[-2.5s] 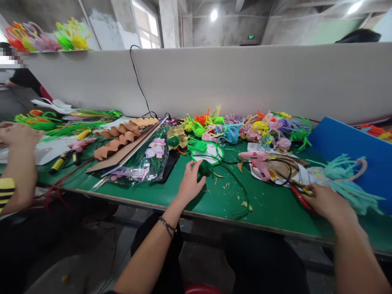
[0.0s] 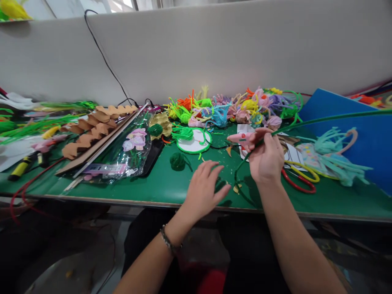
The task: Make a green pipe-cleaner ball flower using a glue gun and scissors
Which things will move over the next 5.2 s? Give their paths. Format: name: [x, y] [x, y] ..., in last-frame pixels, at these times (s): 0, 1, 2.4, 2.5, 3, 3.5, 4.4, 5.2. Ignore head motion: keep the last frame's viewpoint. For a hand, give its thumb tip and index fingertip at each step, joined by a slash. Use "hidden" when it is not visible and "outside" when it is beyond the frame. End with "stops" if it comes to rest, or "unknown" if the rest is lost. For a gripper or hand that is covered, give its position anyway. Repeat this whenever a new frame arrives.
dark green pipe-cleaner ball: [178, 162] [178, 162] [182, 159] [181, 159] [189, 165] [192, 166] [191, 180] [192, 180]
long dark green pipe-cleaner stem: [288, 128] [255, 189] [263, 184] [264, 184] [259, 183] [256, 180] [251, 180] [267, 189]
left hand: [226, 183]/[223, 168] [224, 201]/[225, 210] [180, 164]/[177, 150] [180, 164]/[177, 153] [190, 169]/[183, 160] [195, 174]/[187, 162] [196, 164]/[192, 173] [198, 165]/[192, 177]
right hand: [264, 130]/[258, 133] [231, 140]/[228, 150] [208, 157]/[206, 162] [208, 156]/[207, 163] [203, 160]/[200, 156] [202, 163]/[197, 157] [198, 166]/[191, 165] [207, 170]/[192, 169]

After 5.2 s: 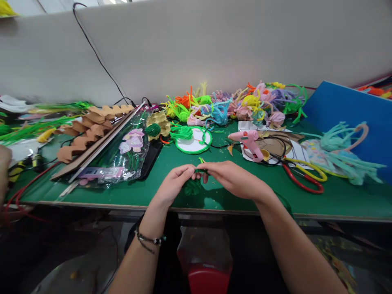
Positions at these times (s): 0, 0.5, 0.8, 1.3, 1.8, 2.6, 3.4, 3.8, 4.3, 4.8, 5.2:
long dark green pipe-cleaner stem: [273, 192] [270, 190] [268, 188] [261, 195] [258, 180] [267, 186] [261, 187] [266, 185] [208, 173] [264, 191] [261, 185]
left hand: [198, 168]/[192, 180] [197, 170]/[191, 180] [199, 169]/[193, 181] [204, 171]/[206, 181] [198, 167]/[193, 178] [200, 166]/[194, 179] [206, 173]/[206, 181] [195, 165]/[199, 177] [199, 167]/[200, 182] [203, 173]/[203, 177] [192, 164]/[197, 175]
right hand: [208, 172]/[192, 171] [206, 177]/[194, 175] [202, 175]/[198, 177] [202, 162]/[210, 181] [207, 165]/[197, 161] [203, 175]/[200, 179] [206, 161]/[211, 167] [205, 165]/[204, 169] [207, 177]/[205, 182] [206, 157]/[211, 159] [204, 163]/[202, 164]

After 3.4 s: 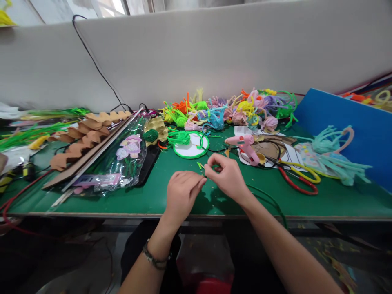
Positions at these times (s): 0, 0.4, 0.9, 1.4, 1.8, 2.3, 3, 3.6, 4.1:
dark green pipe-cleaner ball: [190, 188] [191, 186] [192, 190] [190, 187] [188, 185] [188, 188] [188, 194] stops
long dark green pipe-cleaner stem: [258, 190] [263, 188] [206, 177] [261, 194] [258, 188] [203, 171] [260, 188] [264, 200] [260, 194]
left hand: [204, 178]/[205, 185] [193, 170]/[198, 182] [197, 172]/[199, 186] [202, 178]/[201, 182] [190, 169]/[196, 180] [195, 173]/[196, 185] [194, 169]/[189, 184] [198, 174]/[198, 185] [197, 173]/[192, 188]
right hand: [205, 166]/[209, 172] [203, 170]/[202, 174] [206, 182]/[204, 187] [204, 162]/[209, 164] [202, 168]/[200, 168] [208, 163]/[217, 178] [203, 175]/[198, 176] [205, 164]/[211, 178] [198, 178]/[196, 180]

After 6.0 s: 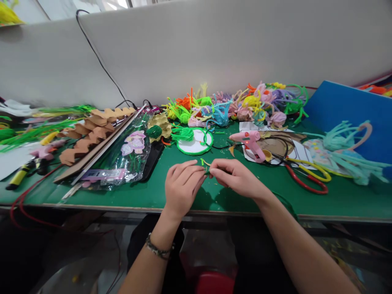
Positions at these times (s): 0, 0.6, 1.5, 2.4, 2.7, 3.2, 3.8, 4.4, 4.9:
dark green pipe-cleaner ball: [196, 188] [197, 182] [192, 182] [196, 168] [195, 170] [194, 170] [193, 180] [190, 181] hidden
long dark green pipe-cleaner stem: [278, 196] [275, 193] [273, 191] [277, 194] [271, 189] [274, 195] [273, 192] [264, 183] [274, 197]
left hand: [205, 175]/[208, 175] [205, 179]/[206, 176] [195, 175]/[198, 168] [201, 175]/[197, 155] [193, 161]/[194, 167] [202, 179]/[199, 158] [202, 178]/[205, 176] [201, 174]/[203, 178] [204, 177]/[205, 176]
right hand: [209, 170]/[212, 181] [211, 167]/[210, 172] [206, 175]/[204, 177] [210, 168]/[214, 175] [204, 174]/[204, 178] [205, 171]/[208, 178] [205, 177]/[204, 179] [202, 176]/[202, 177] [203, 169]/[208, 191]

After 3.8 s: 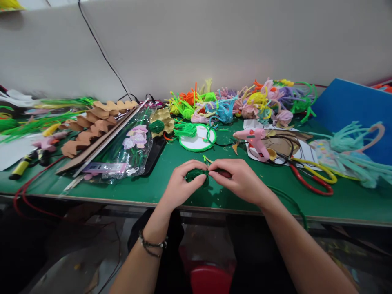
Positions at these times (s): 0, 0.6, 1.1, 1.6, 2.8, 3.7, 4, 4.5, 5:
dark green pipe-cleaner ball: [195, 176] [192, 178] hidden hidden hidden hidden hidden [194, 195] [189, 205]
long dark green pipe-cleaner stem: [278, 191] [269, 182] [279, 197] [271, 182] [270, 190] [274, 193] [280, 199] [280, 195] [285, 213]
left hand: [204, 175]/[208, 173] [203, 171]/[206, 175] [207, 174]/[207, 173] [204, 177]/[204, 175] [204, 186]/[202, 189] [206, 191]/[204, 194] [207, 191]/[205, 192] [205, 181]/[202, 194] [207, 185]/[203, 203]
right hand: [208, 174]/[206, 176] [205, 173]/[204, 174] [206, 166]/[210, 189] [204, 181]/[210, 191] [201, 181]/[207, 196] [205, 180]/[208, 199] [204, 194]/[211, 199] [206, 184]/[208, 190] [208, 192]/[203, 190]

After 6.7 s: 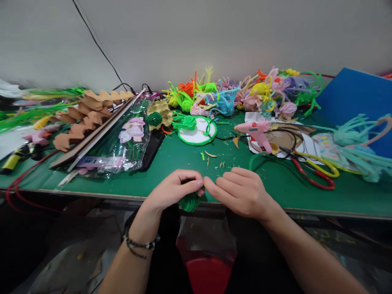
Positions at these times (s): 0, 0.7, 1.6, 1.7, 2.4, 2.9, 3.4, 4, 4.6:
dark green pipe-cleaner ball: [189, 198] [192, 181] [193, 188] [192, 189] hidden hidden [192, 187] [192, 191] hidden
long dark green pipe-cleaner stem: [262, 156] [267, 161] [259, 150] [259, 150] [267, 163] [266, 163] [269, 151] [275, 162] [274, 193]
left hand: [206, 184]/[198, 195] [208, 178]/[206, 181] [205, 181]/[205, 188] [205, 180]/[204, 189] [211, 181]/[209, 182] [210, 180]/[207, 182] [205, 181]/[203, 190] [207, 184]/[201, 195] [207, 174]/[207, 176]
right hand: [210, 185]/[205, 182] [211, 179]/[209, 182] [210, 184]/[209, 185] [209, 187]/[206, 184] [210, 185]/[212, 198] [207, 181]/[215, 195] [206, 188]/[215, 200] [205, 187]/[210, 188] [208, 175]/[217, 189]

